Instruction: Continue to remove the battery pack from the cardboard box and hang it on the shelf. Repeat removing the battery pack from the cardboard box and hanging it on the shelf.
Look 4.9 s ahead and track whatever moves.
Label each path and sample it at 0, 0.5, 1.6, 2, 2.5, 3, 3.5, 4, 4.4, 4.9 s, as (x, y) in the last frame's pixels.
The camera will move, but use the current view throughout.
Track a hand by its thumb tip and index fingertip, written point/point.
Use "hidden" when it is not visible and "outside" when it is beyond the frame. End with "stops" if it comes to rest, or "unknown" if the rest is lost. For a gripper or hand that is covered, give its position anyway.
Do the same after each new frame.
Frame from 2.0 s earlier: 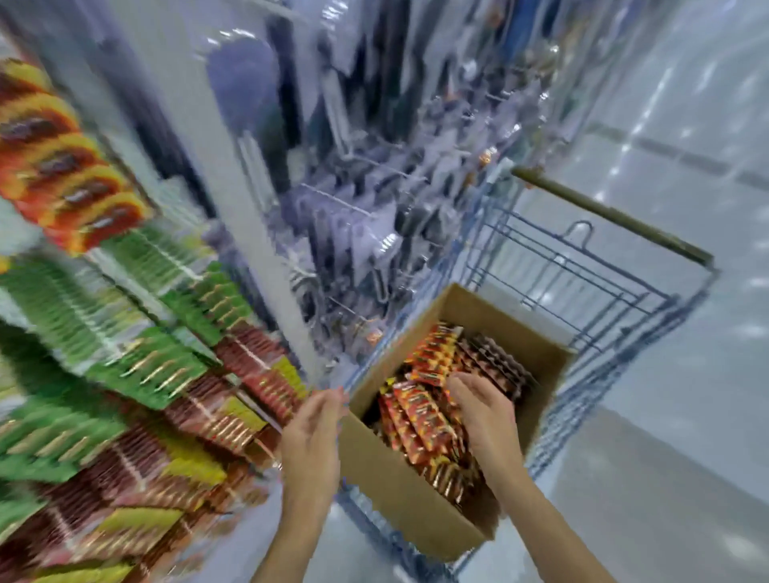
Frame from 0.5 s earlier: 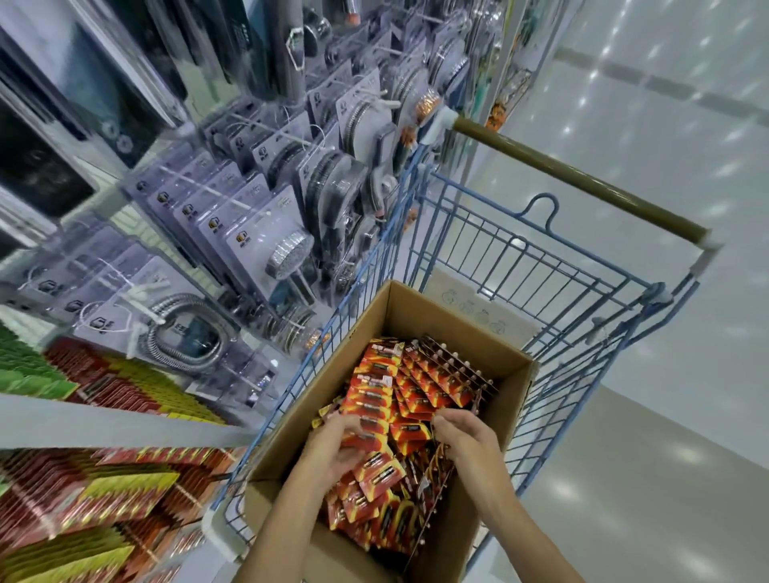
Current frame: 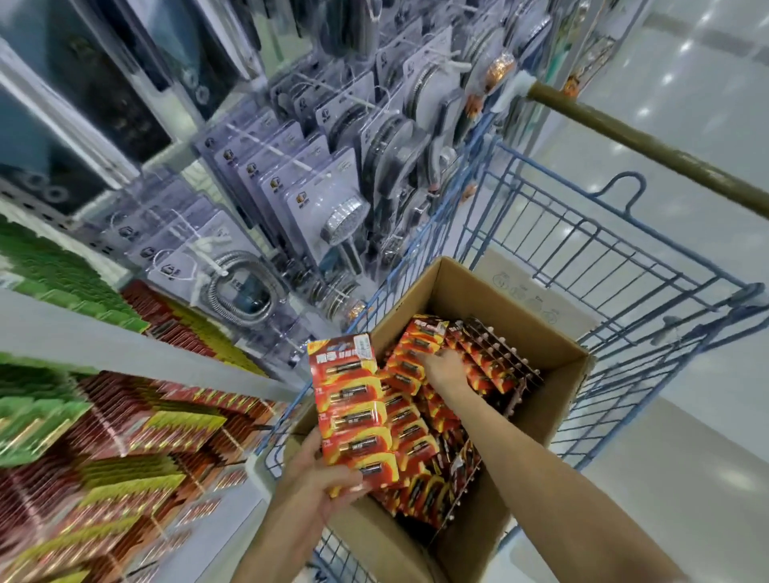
red and yellow battery pack: (352, 412) (299, 418) outside outside outside outside outside outside stops
red and yellow battery pack: (413, 352) (418, 352) outside outside outside hidden hidden hidden hidden hidden
left hand: (364, 482)/(352, 424) (304, 484)/(293, 427) unknown
right hand: (412, 350)/(417, 357) (402, 374)/(406, 364) outside unknown

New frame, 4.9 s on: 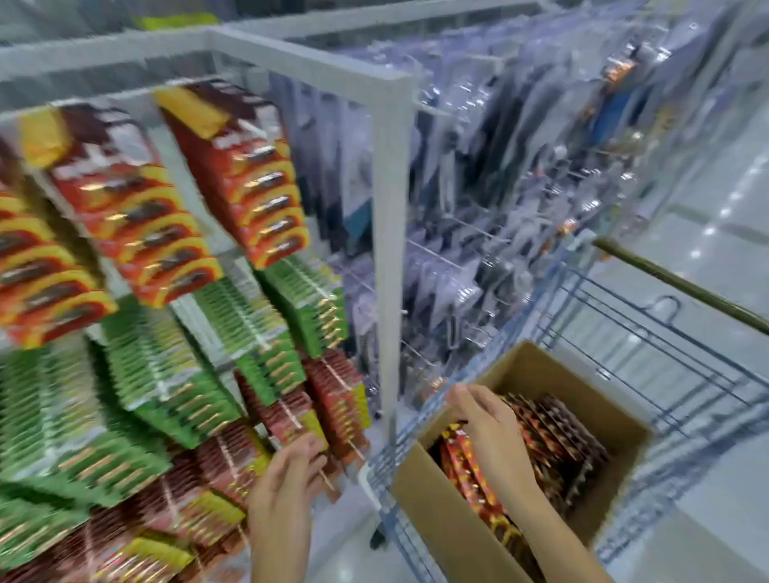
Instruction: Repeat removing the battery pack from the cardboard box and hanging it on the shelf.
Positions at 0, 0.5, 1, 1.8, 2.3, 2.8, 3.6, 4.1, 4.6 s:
red and yellow battery pack: hidden (496, 452) (482, 457) (467, 464) (429, 465) (353, 434) outside hidden hidden
red and yellow battery pack: hidden hidden hidden (474, 464) (492, 461) (482, 421) (209, 365) hidden hidden
left hand: (306, 443)/(319, 437) (490, 444)/(485, 449) (495, 468)/(454, 453) (476, 468)/(463, 447) (437, 463)/(421, 448) (345, 435)/(340, 409) outside unknown
right hand: (457, 388)/(443, 398) (577, 463)/(565, 473) (596, 475)/(588, 483) (472, 471)/(502, 471) (495, 472)/(496, 463) (485, 446)/(476, 410) (175, 346)/(183, 330) unknown

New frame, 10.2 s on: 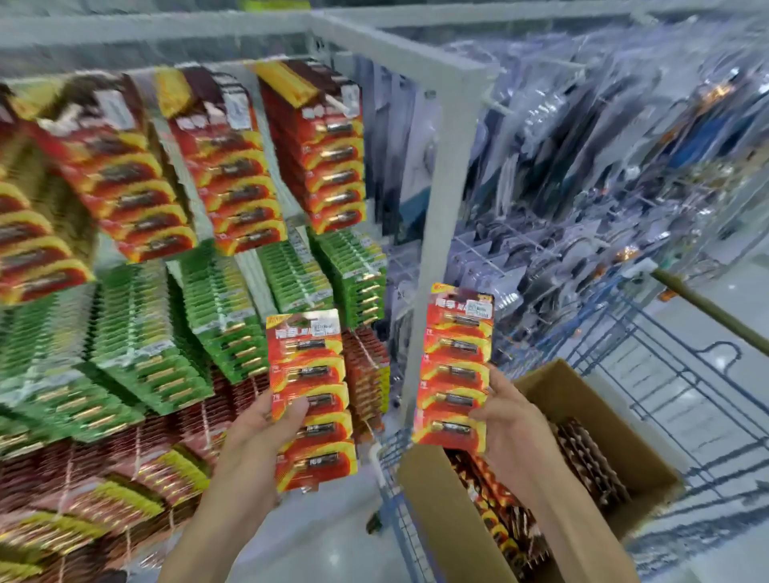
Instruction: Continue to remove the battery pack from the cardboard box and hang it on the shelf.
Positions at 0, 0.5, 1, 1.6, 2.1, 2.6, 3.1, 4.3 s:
red and yellow battery pack: (310, 400) (158, 367) outside outside outside outside outside hidden
red and yellow battery pack: (454, 367) (311, 320) (236, 309) (207, 282) (162, 245) (135, 202) (121, 195) hidden
left hand: (305, 401)/(311, 382) (86, 362)/(134, 345) outside outside outside outside (78, 360)/(94, 353) (593, 440)/(589, 451)
right hand: (461, 418)/(447, 365) (315, 297)/(287, 300) (227, 285)/(210, 285) (190, 250)/(182, 249) (128, 205)/(151, 207) (132, 173)/(114, 200) (284, 335)/(278, 340) (639, 505)/(633, 502)

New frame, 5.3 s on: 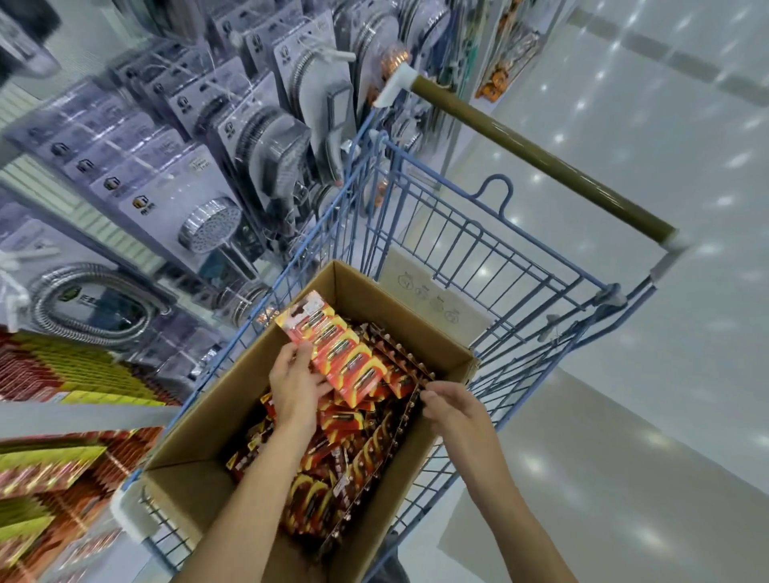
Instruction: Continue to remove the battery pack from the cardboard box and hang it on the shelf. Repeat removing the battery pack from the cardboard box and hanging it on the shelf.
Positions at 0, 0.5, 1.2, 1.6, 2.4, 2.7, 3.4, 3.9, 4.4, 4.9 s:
red and yellow battery pack: (333, 347) (273, 433) (236, 441) (210, 476) (226, 478) (198, 493) outside hidden hidden hidden
red and yellow battery pack: hidden hidden (351, 379) (350, 387) (343, 399) (346, 401) outside hidden hidden hidden
left hand: (306, 347)/(315, 343) (232, 420)/(249, 424) (186, 434)/(203, 428) (159, 468)/(175, 464) (172, 471)/(186, 464) (130, 502)/(158, 480) unknown
right hand: (423, 388)/(419, 382) (398, 345)/(398, 356) (359, 387)/(356, 386) (350, 361)/(345, 356) (338, 396)/(371, 415) (356, 408)/(359, 402) outside unknown

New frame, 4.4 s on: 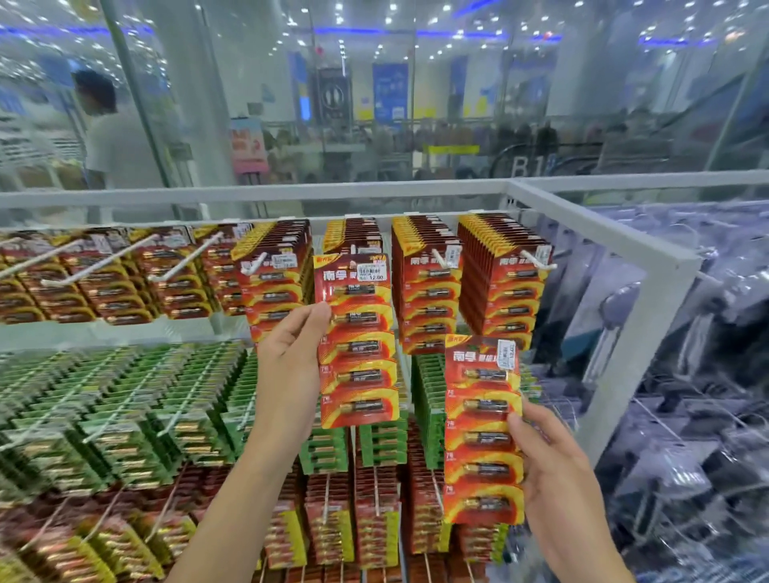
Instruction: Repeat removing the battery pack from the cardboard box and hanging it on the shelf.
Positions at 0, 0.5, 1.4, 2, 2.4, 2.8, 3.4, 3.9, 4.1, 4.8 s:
red and yellow battery pack: (357, 338) (360, 306) (360, 299) (401, 313) stops
red and yellow battery pack: (483, 429) (535, 362) (521, 311) (512, 299) stops
left hand: (326, 306)/(349, 308) (333, 276)/(349, 279) (336, 277)/(340, 281) (435, 482)/(440, 483) outside outside outside outside outside outside
right hand: (507, 415)/(499, 405) (567, 350)/(554, 342) (546, 303)/(542, 302) (603, 529)/(593, 514) outside outside outside outside outside outside

